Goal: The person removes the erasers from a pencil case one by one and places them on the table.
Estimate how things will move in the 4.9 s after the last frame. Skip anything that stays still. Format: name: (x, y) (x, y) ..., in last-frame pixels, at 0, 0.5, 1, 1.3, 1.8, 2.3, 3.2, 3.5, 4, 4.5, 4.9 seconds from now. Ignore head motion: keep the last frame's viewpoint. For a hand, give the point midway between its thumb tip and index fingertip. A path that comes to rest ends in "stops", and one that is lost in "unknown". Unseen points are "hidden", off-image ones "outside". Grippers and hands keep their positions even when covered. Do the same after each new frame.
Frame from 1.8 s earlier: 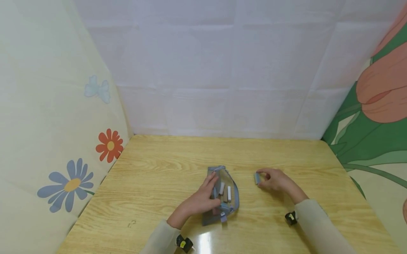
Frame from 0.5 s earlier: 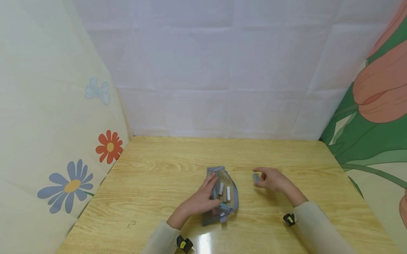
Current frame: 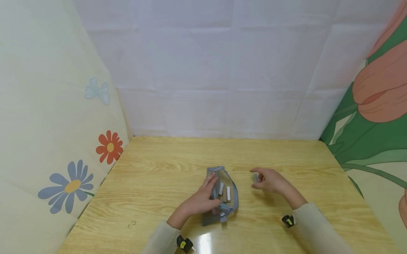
right hand: (244, 179) (241, 180) (237, 183) (235, 184) (234, 185) (232, 185) (228, 188) (226, 188) (224, 189) (223, 191) (222, 192)

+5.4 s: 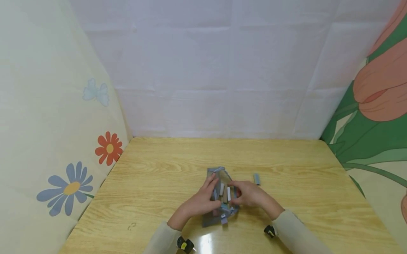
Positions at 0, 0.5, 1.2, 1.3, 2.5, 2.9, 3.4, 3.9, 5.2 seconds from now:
white eraser: (229, 194) (229, 194) (229, 194) (229, 194) (236, 189) (239, 186) (245, 185) (250, 183) (262, 179)
right hand: (221, 194) (220, 195) (221, 195) (221, 195) (229, 190) (233, 188) (237, 186) (243, 185) (255, 181)

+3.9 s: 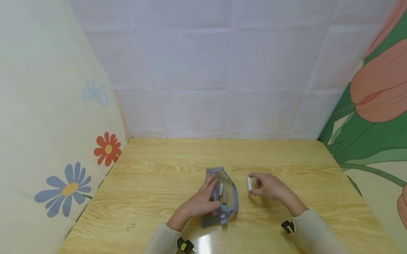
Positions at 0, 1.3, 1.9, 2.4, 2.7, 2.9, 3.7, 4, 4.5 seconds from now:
white eraser: (249, 183) (261, 179) (264, 178) stops
right hand: (242, 185) (255, 181) (258, 180) stops

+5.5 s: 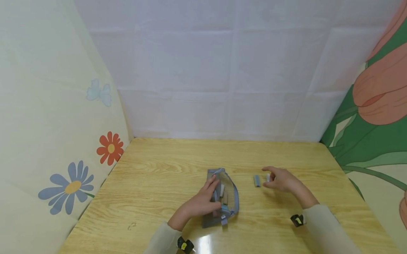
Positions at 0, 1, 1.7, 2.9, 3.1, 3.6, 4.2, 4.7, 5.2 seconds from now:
right hand: (256, 177) (251, 178) (246, 181) (237, 186) (236, 187) (233, 187) (231, 189) (228, 191) (226, 192)

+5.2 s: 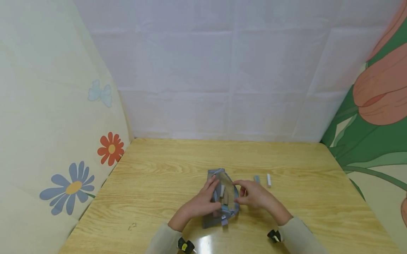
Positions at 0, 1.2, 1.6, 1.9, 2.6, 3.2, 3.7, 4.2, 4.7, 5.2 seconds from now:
right hand: (227, 192) (222, 195) stops

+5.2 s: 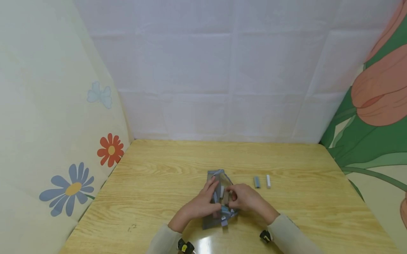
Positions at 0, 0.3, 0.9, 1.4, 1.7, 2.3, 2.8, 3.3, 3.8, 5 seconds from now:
brown eraser: (226, 198) (228, 197) (232, 193) (238, 191) (243, 188) (253, 187) (257, 185) (264, 183) (269, 182) (276, 178)
right hand: (220, 198) (221, 198) (225, 194) (232, 192) (238, 189) (248, 188) (253, 186) (259, 184) (264, 182) (270, 178)

